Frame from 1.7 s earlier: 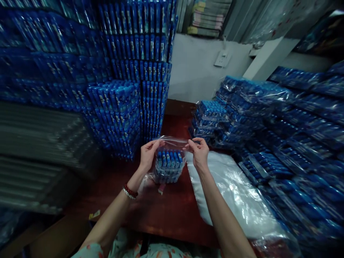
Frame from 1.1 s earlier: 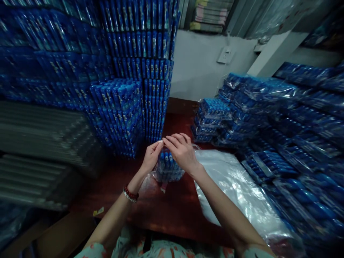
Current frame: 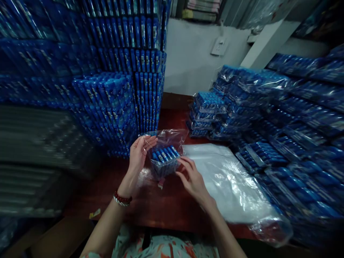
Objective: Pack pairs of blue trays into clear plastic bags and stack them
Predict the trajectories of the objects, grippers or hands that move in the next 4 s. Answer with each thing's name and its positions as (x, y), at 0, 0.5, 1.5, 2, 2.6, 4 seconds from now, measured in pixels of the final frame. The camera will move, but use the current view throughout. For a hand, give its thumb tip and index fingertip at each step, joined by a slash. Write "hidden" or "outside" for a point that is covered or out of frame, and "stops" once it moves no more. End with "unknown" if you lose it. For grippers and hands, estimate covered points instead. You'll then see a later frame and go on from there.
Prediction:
blue tray pack in clear plastic bag: (164, 161) (161, 163) (165, 159) (164, 160) (166, 163) (174, 196)
left hand: (144, 137)/(150, 137) (148, 135)/(154, 136) (152, 138)/(158, 140) (159, 180)/(169, 176) (150, 185)/(158, 182) (162, 169)/(168, 182)
right hand: (178, 171)/(174, 160) (180, 163)/(174, 161) (155, 173)/(153, 159) (172, 165)/(169, 152) (183, 161)/(187, 157) (181, 176)/(173, 182)

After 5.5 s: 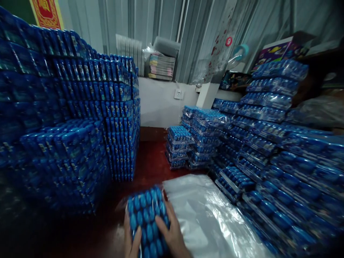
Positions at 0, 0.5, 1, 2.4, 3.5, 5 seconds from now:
blue tray pack in clear plastic bag: (149, 222) (180, 122) (181, 126) stops
tray of blue capped tubes: (64, 142) (64, 142) (64, 142) (129, 204) (155, 250) (155, 250)
right hand: (158, 216)/(159, 197) (183, 116)/(186, 113) (184, 121)/(185, 117) (144, 173)/(143, 167) (201, 228)/(205, 236) outside

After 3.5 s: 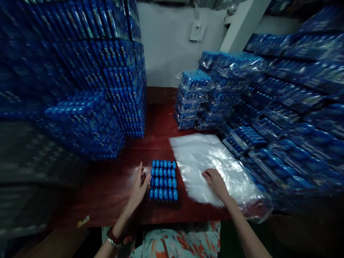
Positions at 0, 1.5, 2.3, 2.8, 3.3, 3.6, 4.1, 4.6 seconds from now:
pair of empty blue cardboard trays: hidden outside outside outside (110, 179) (110, 179) (110, 179) hidden
left hand: (148, 173)/(142, 162) outside outside outside unknown
right hand: (202, 171)/(204, 176) outside outside outside outside outside outside outside

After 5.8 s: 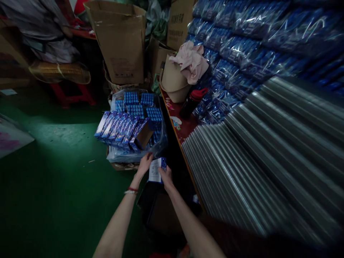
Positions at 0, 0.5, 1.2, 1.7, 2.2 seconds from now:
single blue carton with white label: (157, 171) (160, 175) (154, 191) (149, 215) (156, 198)
left hand: (151, 158)/(153, 156) (153, 153)/(152, 151) (159, 153)/(161, 156) (150, 156)/(148, 158) unknown
right hand: (160, 168)/(160, 166) (164, 174)/(165, 172) (154, 193)/(155, 190) (150, 212)/(150, 206) (161, 199)/(161, 194)

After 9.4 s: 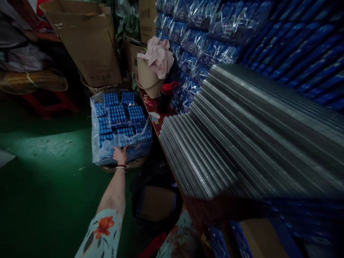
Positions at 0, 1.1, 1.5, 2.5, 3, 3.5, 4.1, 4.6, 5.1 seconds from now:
large bluish plastic liner bag: (121, 146) (194, 232) outside hidden hidden hidden hidden hidden hidden
left hand: (126, 146)/(119, 149) (136, 140)/(138, 139) unknown

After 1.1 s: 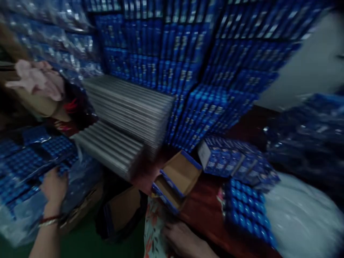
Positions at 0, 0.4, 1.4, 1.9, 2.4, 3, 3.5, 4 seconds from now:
stack of nested blue printed cartons: (236, 162) (236, 162) (236, 162) (243, 161) (274, 152) (269, 149) (258, 146) (246, 135)
large bluish plastic liner bag: (51, 197) (119, 184) hidden hidden hidden hidden hidden hidden

